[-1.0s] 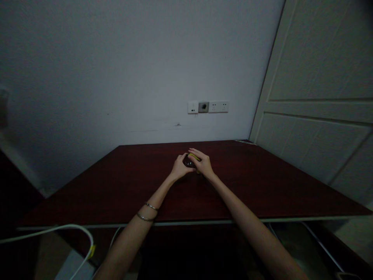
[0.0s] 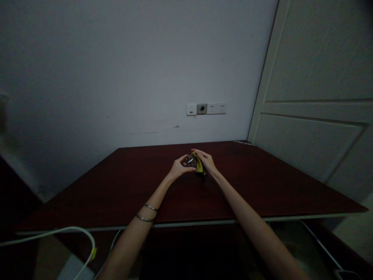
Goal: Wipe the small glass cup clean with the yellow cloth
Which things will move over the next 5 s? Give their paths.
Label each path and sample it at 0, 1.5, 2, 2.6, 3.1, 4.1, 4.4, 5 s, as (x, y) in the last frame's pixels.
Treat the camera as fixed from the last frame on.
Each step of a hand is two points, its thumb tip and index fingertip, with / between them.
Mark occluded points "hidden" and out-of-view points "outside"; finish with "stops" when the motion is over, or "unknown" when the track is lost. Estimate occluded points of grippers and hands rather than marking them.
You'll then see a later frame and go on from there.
yellow and black cloth: (199, 165) (196, 168) (192, 161) (197, 173) (197, 172) (200, 171) (199, 170) (197, 168)
left hand: (194, 170)/(189, 156) (192, 170)/(188, 157) (194, 171)/(191, 158) (196, 173)/(192, 157) (196, 174)/(190, 157) (197, 177)/(193, 157) (195, 173)/(190, 156) (196, 169)/(191, 158)
right hand: (197, 152)/(193, 150) (189, 163)/(188, 155) (190, 161)/(187, 154) (193, 158)/(189, 152) (193, 156)/(189, 152) (194, 155)/(191, 154) (190, 161)/(187, 154) (194, 155)/(191, 150)

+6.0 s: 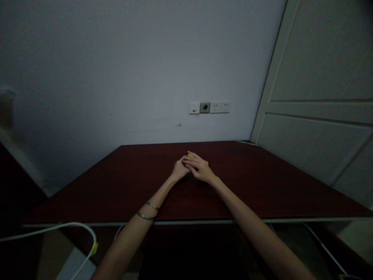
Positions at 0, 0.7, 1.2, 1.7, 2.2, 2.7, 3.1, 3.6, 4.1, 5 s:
yellow and black cloth: (191, 156) (192, 162) (201, 165) (196, 161) (196, 163) (196, 164) (195, 163) (199, 168) (201, 166) (200, 173)
left hand: (194, 168)/(192, 158) (195, 171)/(192, 158) (198, 169)/(194, 157) (191, 159)/(192, 162) (189, 161)/(191, 159) (194, 170)/(191, 158) (195, 169)/(190, 155) (198, 175)/(192, 156) stops
right hand: (188, 167)/(183, 162) (189, 164)/(185, 158) (198, 153)/(194, 149) (188, 168)/(194, 147) (188, 164)/(194, 149) (189, 161)/(193, 149) (192, 160)/(189, 152) (195, 156)/(191, 151) (198, 153)/(193, 149) (194, 159)/(190, 153)

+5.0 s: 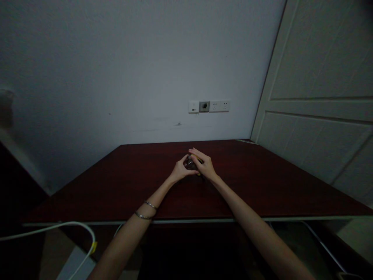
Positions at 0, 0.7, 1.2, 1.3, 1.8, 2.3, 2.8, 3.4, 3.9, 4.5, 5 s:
right hand: (193, 158)/(189, 152) (193, 157)/(188, 153) (193, 154)/(189, 152) (192, 157)/(188, 154) (194, 154)/(189, 152) (191, 160)/(186, 156) (196, 155)/(189, 153) (194, 158)/(190, 152) (192, 164)/(188, 159) stops

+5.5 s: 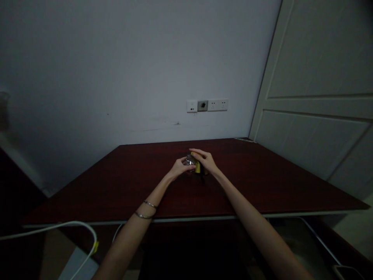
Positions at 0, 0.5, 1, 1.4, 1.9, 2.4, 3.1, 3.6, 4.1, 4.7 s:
left hand: (196, 167)/(194, 160) (191, 161)/(191, 164) (191, 160)/(191, 164) (188, 161)/(191, 163) (190, 174)/(190, 152) (191, 171)/(189, 152) (195, 169)/(193, 155) (196, 171)/(191, 155) stops
right hand: (195, 155)/(191, 150) (187, 172)/(187, 152) (187, 174)/(187, 154) (187, 170)/(189, 153) (188, 167)/(187, 160) (189, 165)/(187, 155) (197, 152)/(197, 146) (194, 154)/(193, 152) (194, 155)/(192, 152) (191, 158)/(190, 154)

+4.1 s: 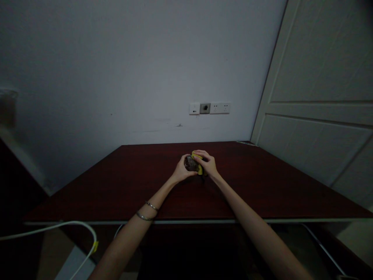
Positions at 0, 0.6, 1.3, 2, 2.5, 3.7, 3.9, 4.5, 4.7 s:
left hand: (198, 173)/(191, 155) (196, 174)/(190, 155) (195, 176)/(194, 159) (198, 177)/(194, 158) (197, 173)/(193, 158) (194, 166)/(194, 160) (194, 165)/(193, 159) (196, 172)/(194, 162) (196, 171)/(193, 161)
right hand: (196, 158)/(194, 155) (193, 160)/(192, 156) (191, 161)/(189, 159) (195, 157)/(194, 155) (193, 159)/(191, 158) (196, 156)/(196, 153) (197, 156)/(196, 154) (191, 163)/(190, 161) (190, 165)/(189, 164)

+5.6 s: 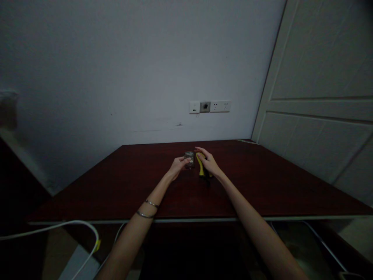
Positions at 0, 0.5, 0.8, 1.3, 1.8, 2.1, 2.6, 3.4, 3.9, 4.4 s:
yellow and black cloth: (202, 167) (202, 172) (200, 174) (203, 172) (202, 173) (203, 173) (202, 159) (201, 160) (198, 161) (200, 163)
left hand: (190, 159)/(192, 160) (191, 160)/(192, 162) (191, 159)/(192, 163) (192, 166)/(186, 152) (195, 168)/(193, 157) (195, 168)/(192, 156) (199, 171)/(193, 157) stops
right hand: (198, 154)/(195, 147) (193, 167)/(193, 149) (192, 172)/(191, 152) (193, 164)/(194, 153) (191, 164)/(194, 155) (194, 163)/(196, 151) (197, 154)/(204, 144) (199, 155)/(202, 150) (195, 158)/(193, 154) (195, 157)/(193, 153)

